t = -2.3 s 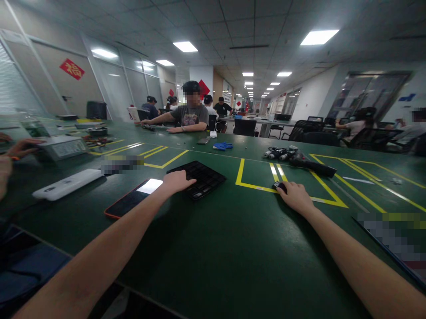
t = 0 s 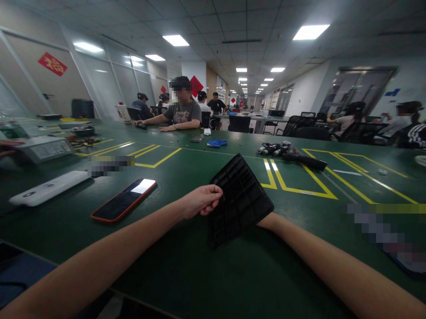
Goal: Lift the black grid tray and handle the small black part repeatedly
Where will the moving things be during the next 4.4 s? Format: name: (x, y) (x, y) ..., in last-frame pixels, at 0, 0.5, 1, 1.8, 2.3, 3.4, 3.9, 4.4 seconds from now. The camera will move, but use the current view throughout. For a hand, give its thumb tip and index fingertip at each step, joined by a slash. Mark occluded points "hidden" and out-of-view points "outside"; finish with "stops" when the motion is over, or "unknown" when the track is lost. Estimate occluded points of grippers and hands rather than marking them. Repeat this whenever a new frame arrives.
black grid tray: (240, 200) (240, 200) (240, 199) (238, 199) (194, 174) (189, 176) (189, 176) (193, 176)
left hand: (223, 197)/(221, 196) (222, 193)/(218, 199) (221, 198)/(221, 199) (227, 212)/(224, 191) (198, 177)/(183, 179) (236, 223)/(243, 217) (211, 187)/(212, 189) (191, 178)/(181, 177)
right hand: (232, 209)/(224, 198) (236, 209)/(227, 197) (234, 209)/(225, 196) (232, 211)/(226, 194) (268, 180)/(274, 169) (273, 183)/(274, 179) (272, 183)/(273, 179) (273, 182)/(276, 173)

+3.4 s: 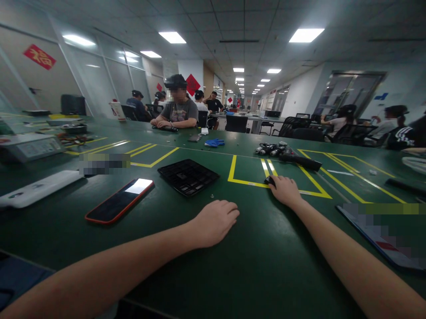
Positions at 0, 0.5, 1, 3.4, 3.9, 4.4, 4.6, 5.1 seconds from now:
black grid tray: (188, 177) (188, 177) (192, 176) (239, 200) (238, 198) (236, 197) (212, 175) (190, 176)
small black part: (270, 181) (270, 182) (270, 181) hidden hidden hidden (249, 183) (277, 187)
left hand: (235, 223)/(242, 216) (210, 187)/(211, 189) (189, 178)/(179, 177) (222, 194)/(217, 200) (213, 185)/(210, 186) (221, 200)/(217, 189) (206, 179)/(199, 179) (206, 187)/(215, 174)

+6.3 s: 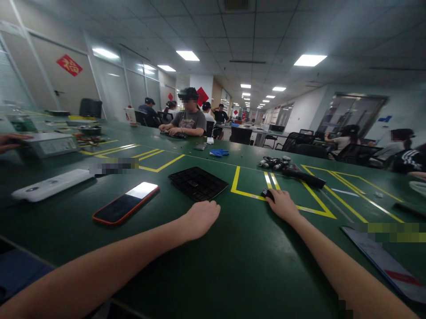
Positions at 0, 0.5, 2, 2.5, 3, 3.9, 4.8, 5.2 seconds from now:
black grid tray: (198, 183) (198, 183) (245, 206) (246, 209) (246, 208) (245, 207) (211, 187) (199, 187)
small black part: (268, 193) (268, 194) hidden hidden hidden hidden (264, 194) (286, 204)
left hand: (215, 216)/(216, 218) (192, 175)/(192, 176) (228, 205)/(226, 198) (225, 195)/(223, 201) (227, 201)/(225, 202) (228, 202)/(225, 205) (207, 190)/(197, 189) (208, 189)/(215, 183)
right hand: (267, 197)/(268, 191) (267, 197)/(268, 191) (239, 212)/(230, 200) (240, 214)/(232, 202) (239, 216)/(232, 208) (238, 214)/(232, 205) (260, 200)/(263, 181) (253, 202)/(254, 187)

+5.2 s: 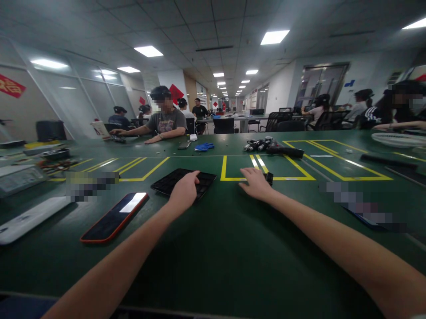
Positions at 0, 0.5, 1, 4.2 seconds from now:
black grid tray: (182, 183) (182, 183) (182, 183) (235, 200)
small black part: (269, 178) (262, 177) (255, 176) hidden
left hand: (194, 184)/(201, 176) (230, 217)/(237, 208) (218, 205)/(216, 206) (222, 205)/(218, 195)
right hand: (240, 185)/(239, 171) (246, 179)/(243, 172) (253, 176)/(256, 174) unknown

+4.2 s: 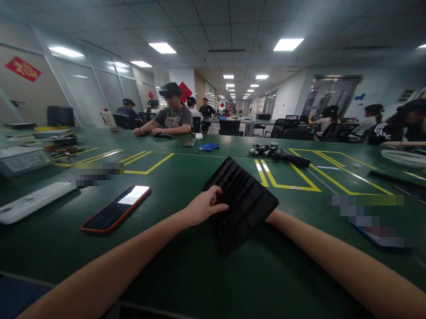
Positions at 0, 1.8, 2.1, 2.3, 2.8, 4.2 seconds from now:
black grid tray: (240, 204) hidden hidden (238, 203) (218, 187) (189, 183)
left hand: (226, 207)/(222, 197) (216, 200)/(215, 197) (210, 191)/(209, 189) (220, 199)/(216, 195) (208, 191)/(202, 186) (225, 215)/(226, 214)

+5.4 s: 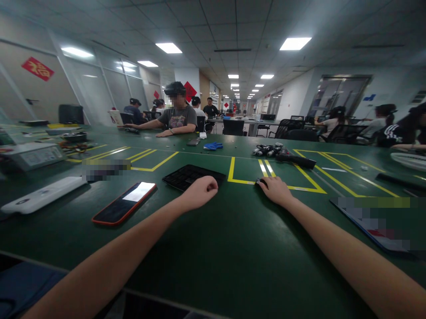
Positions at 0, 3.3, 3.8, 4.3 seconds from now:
black grid tray: (192, 177) (239, 197) (240, 196) (237, 194)
left hand: (215, 189)/(215, 190) (226, 194)/(220, 197) (217, 185)/(217, 188) (225, 199)/(221, 191)

